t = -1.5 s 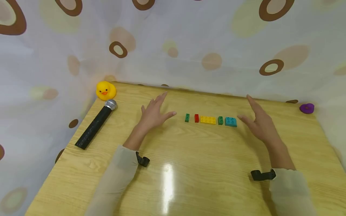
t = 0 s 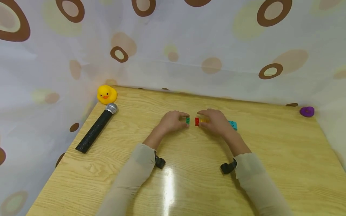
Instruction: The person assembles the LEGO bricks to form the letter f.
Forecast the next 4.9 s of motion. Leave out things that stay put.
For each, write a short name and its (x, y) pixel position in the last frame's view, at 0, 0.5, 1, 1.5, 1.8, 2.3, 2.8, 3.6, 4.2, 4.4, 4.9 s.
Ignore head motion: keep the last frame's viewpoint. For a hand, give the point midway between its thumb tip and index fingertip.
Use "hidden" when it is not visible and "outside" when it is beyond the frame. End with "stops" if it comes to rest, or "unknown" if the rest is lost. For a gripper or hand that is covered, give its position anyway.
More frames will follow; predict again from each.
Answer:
small red LEGO brick: (197, 121) (197, 121) (197, 118) (194, 117) (193, 116) (191, 118) (191, 118) stops
right hand: (201, 118) (199, 119) (199, 118) (197, 116) (195, 116) (194, 118) (193, 118) unknown

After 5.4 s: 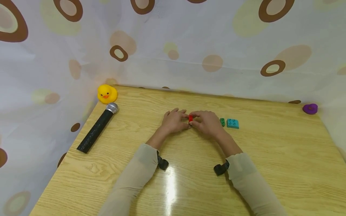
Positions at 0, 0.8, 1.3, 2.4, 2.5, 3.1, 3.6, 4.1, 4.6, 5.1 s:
long yellow LEGO brick: hidden hidden hidden (210, 118) (210, 117) (198, 116) (194, 117) stops
right hand: (193, 119) (193, 119) (195, 116) (214, 119) (214, 117) (204, 115) (200, 117) stops

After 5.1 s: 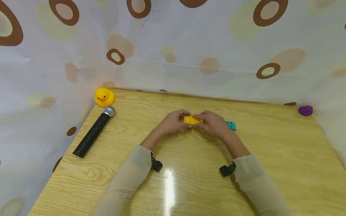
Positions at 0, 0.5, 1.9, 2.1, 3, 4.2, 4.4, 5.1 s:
small green LEGO brick: hidden hidden (217, 123) (215, 120) (202, 114) (191, 117) stops
right hand: (197, 121) (196, 121) (220, 122) (217, 119) (205, 114) (193, 116) stops

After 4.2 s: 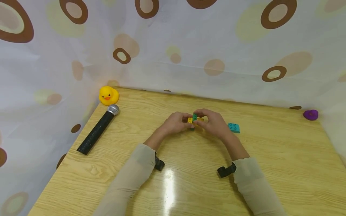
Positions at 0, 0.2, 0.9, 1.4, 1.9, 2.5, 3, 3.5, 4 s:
teal LEGO brick: (234, 128) (234, 128) (234, 128) (234, 128) (234, 128) (234, 128) (234, 128) (235, 126) (231, 118)
right hand: (197, 117) (198, 117) (197, 118) (197, 119) (196, 119) (208, 113) (235, 123) (233, 126) (231, 118)

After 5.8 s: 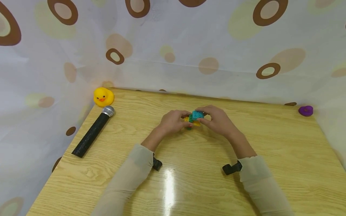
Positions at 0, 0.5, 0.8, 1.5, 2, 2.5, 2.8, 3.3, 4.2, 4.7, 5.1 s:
small green LEGO brick: (189, 128) (189, 128) (189, 128) (189, 128) (189, 128) (190, 128) (189, 128) (189, 128) (195, 124) (198, 127) (199, 130)
long yellow LEGO brick: (192, 123) (187, 120) (187, 120) (187, 120) (187, 119) (187, 120) (187, 120) (187, 120) (199, 115) (201, 118) (203, 121)
small green LEGO brick: (191, 119) (191, 120) (191, 120) (191, 121) (191, 121) (191, 121) (191, 121) (191, 121) (196, 110) (198, 113) (201, 117)
teal LEGO brick: (198, 115) (196, 116) (196, 116) (195, 116) (196, 116) (195, 116) (195, 116) (196, 116) (200, 106) (203, 109) (205, 114)
left hand: (196, 119) (196, 119) (196, 119) (196, 119) (196, 119) (196, 119) (196, 119) (196, 119) (200, 107) (202, 110) (203, 113)
right hand: (199, 115) (197, 116) (196, 115) (196, 115) (196, 116) (196, 116) (196, 116) (195, 116) (205, 106) (208, 110) (210, 115)

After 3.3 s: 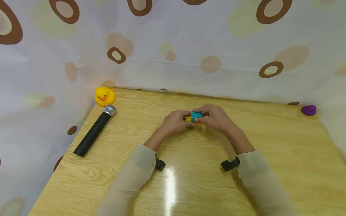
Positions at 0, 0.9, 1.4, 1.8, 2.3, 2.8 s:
small green LEGO brick: (191, 128) (197, 124) (200, 126) (201, 129) stops
small red LEGO brick: hidden (197, 120) (200, 121) (202, 124) stops
long yellow LEGO brick: (189, 119) (201, 114) (203, 117) (204, 121) stops
small green LEGO brick: (193, 120) (197, 110) (200, 113) (202, 116) stops
teal LEGO brick: (198, 115) (202, 106) (204, 108) (206, 113) stops
left hand: (198, 119) (202, 106) (204, 109) (205, 113) stops
right hand: (197, 115) (207, 105) (210, 109) (212, 114) stops

